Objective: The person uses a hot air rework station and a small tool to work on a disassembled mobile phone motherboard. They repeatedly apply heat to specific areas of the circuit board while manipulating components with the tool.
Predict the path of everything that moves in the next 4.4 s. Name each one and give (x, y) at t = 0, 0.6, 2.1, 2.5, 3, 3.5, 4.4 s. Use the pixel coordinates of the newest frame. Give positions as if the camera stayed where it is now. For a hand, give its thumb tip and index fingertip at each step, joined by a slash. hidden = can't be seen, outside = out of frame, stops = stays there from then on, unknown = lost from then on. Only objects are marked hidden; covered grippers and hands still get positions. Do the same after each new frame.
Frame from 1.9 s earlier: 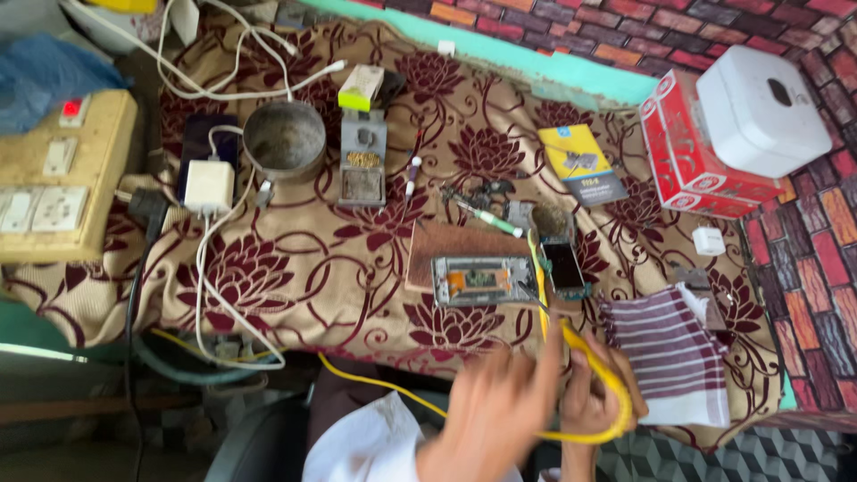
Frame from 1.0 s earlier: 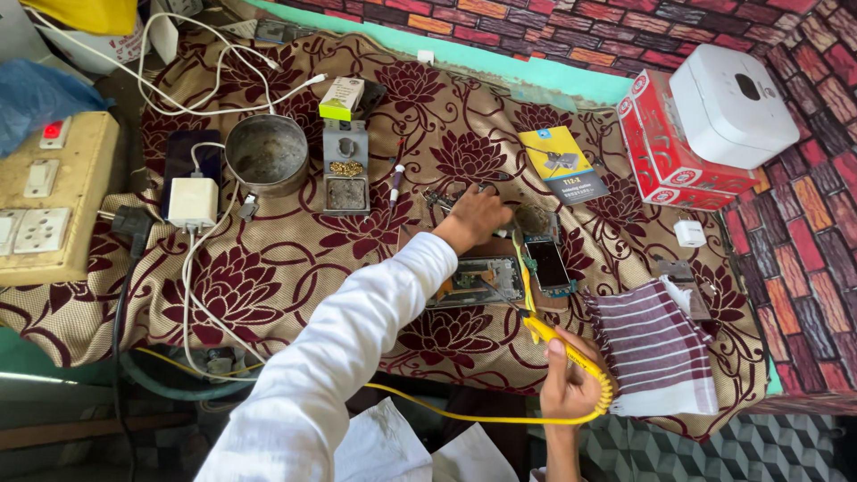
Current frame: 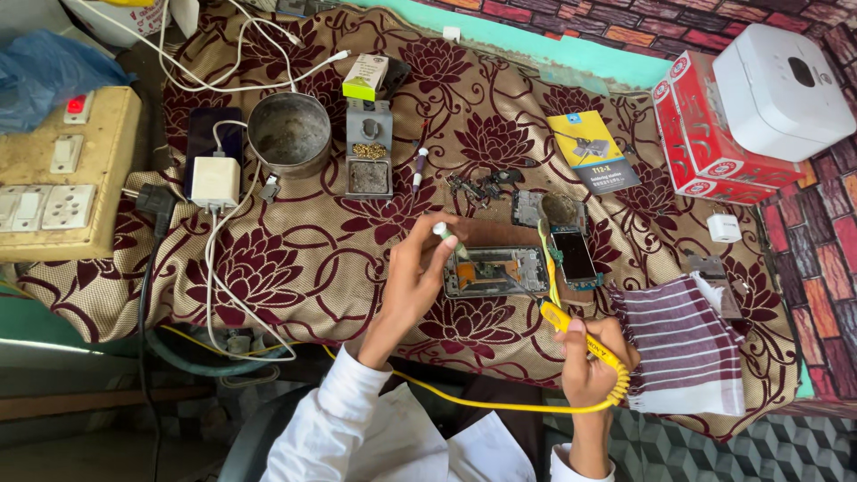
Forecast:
yellow soldering iron: (568, 325) (564, 325) (568, 330) (558, 320) (568, 339) (563, 341) (575, 299)
green and white screwdriver: (454, 245) (466, 248) (464, 252) (474, 263) (469, 250) (474, 251) (480, 234)
left hand: (453, 238)/(456, 219) (466, 246)/(471, 227) (463, 249)/(469, 230) (472, 266)/(485, 245) (464, 249)/(472, 235) (465, 252)/(475, 235) (469, 243)/(480, 226)
right hand: (574, 319)/(574, 336) (571, 323)/(572, 340) (574, 325)/(575, 330) (562, 315)/(567, 324) (577, 336)/(580, 344) (572, 342)/(574, 356) (579, 293)/(592, 310)

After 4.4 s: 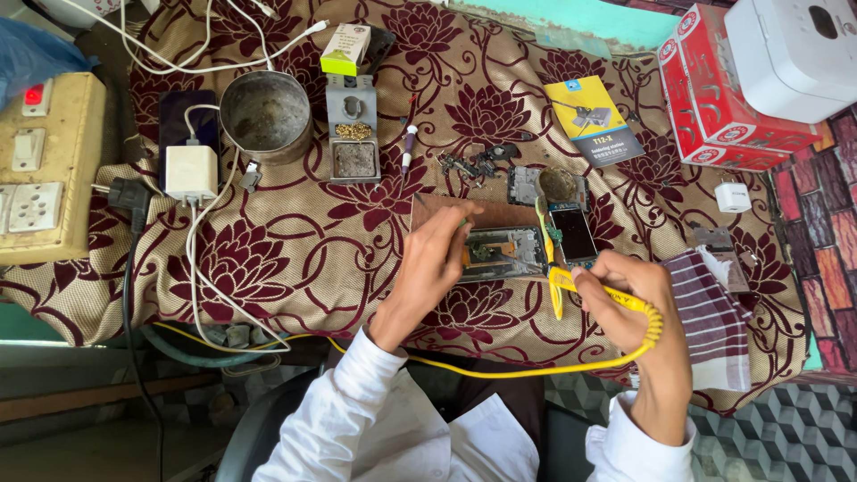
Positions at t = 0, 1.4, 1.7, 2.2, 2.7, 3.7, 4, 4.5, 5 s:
yellow soldering iron: (576, 283) (574, 292) (575, 291) (579, 304) (574, 299) (572, 285) stops
right hand: (580, 276)/(594, 294) (582, 283)/(593, 305) (585, 285)/(594, 306) (583, 297)/(592, 315) (582, 293)/(588, 312) (572, 280)/(585, 295) (573, 279)/(588, 296) (572, 282)/(586, 296) (580, 280)/(592, 299)

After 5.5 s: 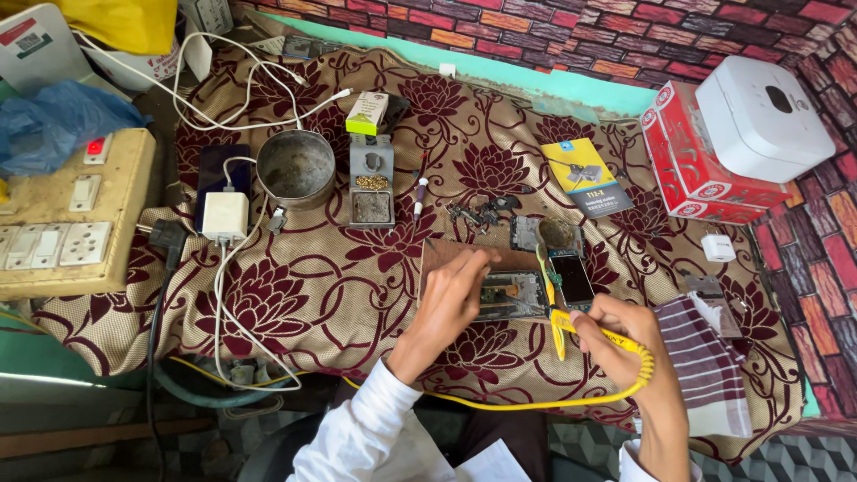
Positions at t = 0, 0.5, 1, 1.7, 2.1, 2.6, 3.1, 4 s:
right hand: (577, 320)/(592, 338) (575, 320)/(590, 336) (580, 321)/(588, 339) (571, 320)/(584, 340) (563, 310)/(581, 325) (572, 309)/(586, 324) (575, 314)/(589, 329) (592, 322)/(601, 341)

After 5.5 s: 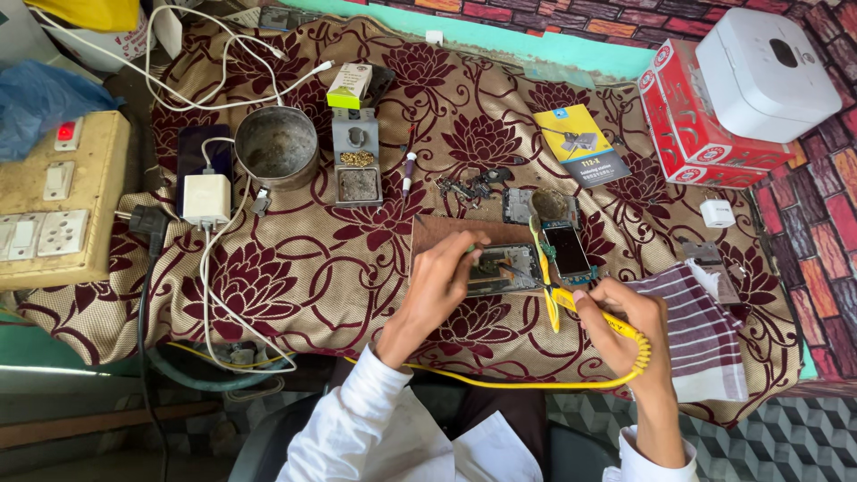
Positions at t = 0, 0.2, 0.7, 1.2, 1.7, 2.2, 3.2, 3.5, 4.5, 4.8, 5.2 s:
yellow soldering iron: (577, 304) (576, 304) (574, 305) (572, 307) (570, 307) (571, 304) (570, 299) (567, 285) stops
right hand: (581, 296)/(589, 311) (578, 296)/(589, 311) (576, 296)/(590, 312) (574, 300)/(585, 313) (573, 300)/(583, 315) (576, 297)/(585, 312) (572, 292)/(582, 313) (569, 280)/(581, 298) (566, 284)/(577, 300) (564, 288)/(576, 303) (575, 281)/(587, 303)

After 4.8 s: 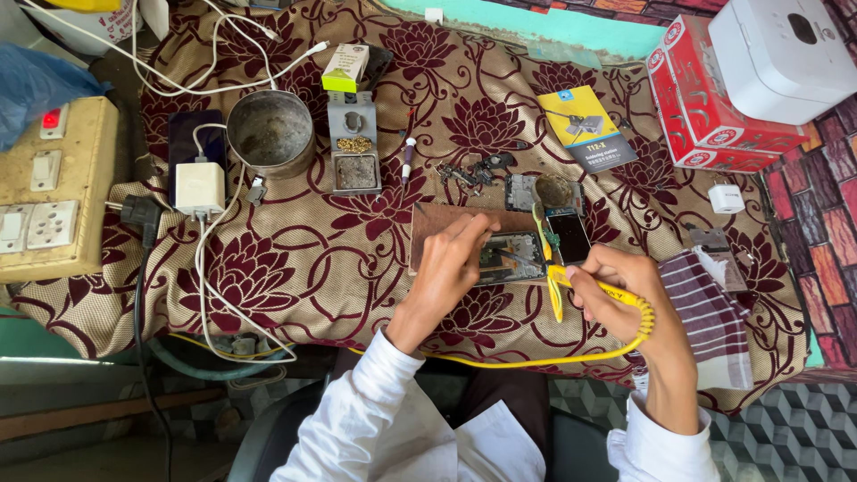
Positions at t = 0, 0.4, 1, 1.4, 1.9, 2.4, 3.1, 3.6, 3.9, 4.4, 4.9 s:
green and white screwdriver: hidden hidden hidden hidden hidden (478, 247) (468, 237) (473, 236) (475, 232) (472, 231) (461, 226)
left hand: (485, 237)/(491, 223) (484, 236)/(491, 224) (482, 237)/(490, 222) (482, 236)/(489, 222) (481, 235)/(489, 224) (478, 246)/(484, 235) (464, 239)/(477, 224) (468, 236)/(477, 226) (470, 234)/(478, 223) (468, 231)/(476, 221) (462, 226)/(472, 210)

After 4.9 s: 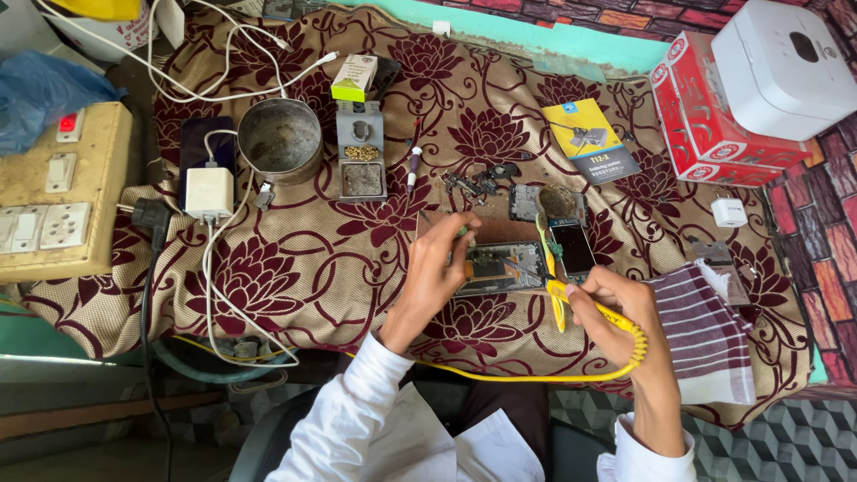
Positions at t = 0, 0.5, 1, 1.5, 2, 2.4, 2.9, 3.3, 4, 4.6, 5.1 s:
right hand: (572, 292)/(581, 306) (571, 290)/(582, 304) (577, 281)/(583, 300) (576, 286)/(584, 303) (569, 290)/(579, 308) (579, 291)/(587, 310) (576, 288)/(587, 308) (570, 291)/(581, 305) (564, 290)/(580, 302) (562, 283)/(574, 295) (558, 308)/(566, 300)

